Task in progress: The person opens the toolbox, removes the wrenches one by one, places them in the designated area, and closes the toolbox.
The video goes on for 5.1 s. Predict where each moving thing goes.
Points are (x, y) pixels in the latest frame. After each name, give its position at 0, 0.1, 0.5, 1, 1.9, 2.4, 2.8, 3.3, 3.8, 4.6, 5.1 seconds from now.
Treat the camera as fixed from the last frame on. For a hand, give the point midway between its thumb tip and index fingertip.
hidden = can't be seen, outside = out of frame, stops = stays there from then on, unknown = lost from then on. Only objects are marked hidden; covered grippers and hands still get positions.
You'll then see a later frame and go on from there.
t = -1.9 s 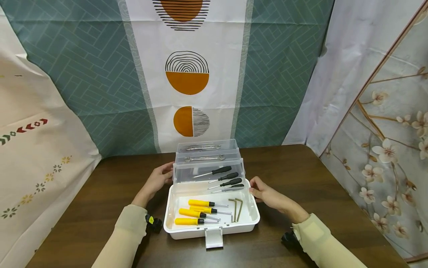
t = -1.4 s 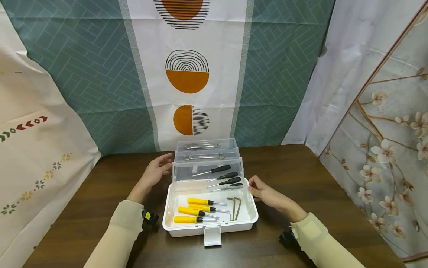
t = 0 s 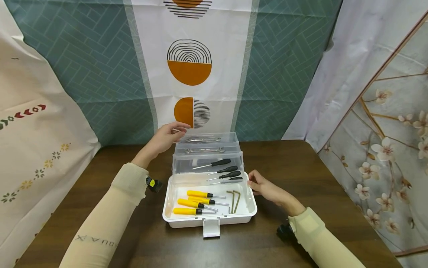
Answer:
small silver wrench: (204, 140) (204, 140) (204, 140) (204, 140) (204, 140) (204, 140) (204, 140) (204, 141) (204, 140) (202, 136) (196, 133)
left hand: (185, 131) (187, 130) (195, 128) (202, 134) (201, 135) (201, 136) (202, 138) (202, 139) (201, 140) (199, 135) (193, 133)

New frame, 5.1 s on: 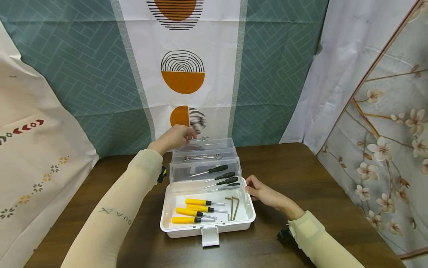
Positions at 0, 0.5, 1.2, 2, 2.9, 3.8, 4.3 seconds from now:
small silver wrench: (191, 140) (181, 139) (171, 138) (154, 152) (150, 171) (148, 179) (148, 181)
left hand: (189, 140) (177, 139) (168, 140) (152, 155) (146, 173) (145, 180) (145, 176)

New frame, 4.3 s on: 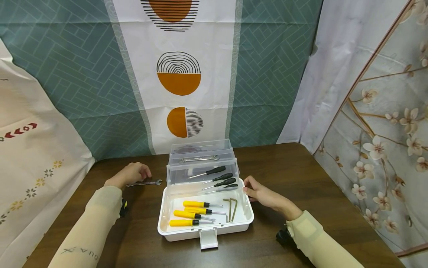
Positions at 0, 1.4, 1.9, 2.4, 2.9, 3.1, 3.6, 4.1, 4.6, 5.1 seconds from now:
left hand: (142, 179) (172, 145) (185, 145) (194, 149) (199, 154) (199, 155) (200, 157) stops

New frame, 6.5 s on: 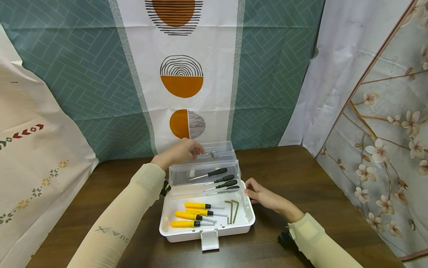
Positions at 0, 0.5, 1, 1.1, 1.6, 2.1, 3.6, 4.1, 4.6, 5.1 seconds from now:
large silver wrench: (198, 155) (190, 152) (180, 153) (177, 153) (160, 159) (147, 167) (143, 193) (144, 193) (144, 193) (138, 195)
left hand: (197, 156) (190, 155) (176, 156) (174, 157) (159, 162) (146, 170) (142, 194) (142, 195) (143, 195) (154, 182)

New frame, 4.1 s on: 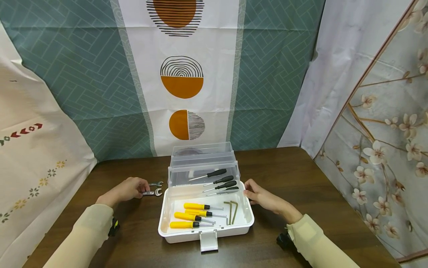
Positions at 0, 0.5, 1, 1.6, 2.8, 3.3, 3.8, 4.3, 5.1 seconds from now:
left hand: (141, 195) (142, 195) (153, 182) (162, 164) (169, 165) (169, 167) (169, 167) (170, 168) (168, 163)
right hand: (241, 191) (241, 191) (241, 192) (240, 192) (246, 177) (239, 160) (233, 159) (230, 162) (232, 157)

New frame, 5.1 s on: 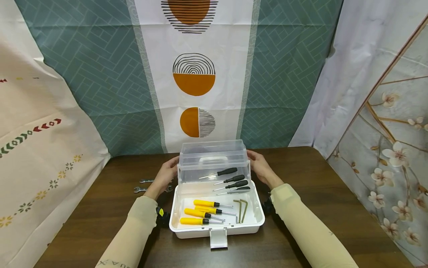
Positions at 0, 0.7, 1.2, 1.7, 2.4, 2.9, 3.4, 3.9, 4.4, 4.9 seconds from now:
clear toolbox lid with folding trays: (213, 159) (213, 156) (213, 154) (213, 153) stops
right hand: (242, 155) (245, 151) (245, 150) (246, 150) (247, 148) (248, 149) stops

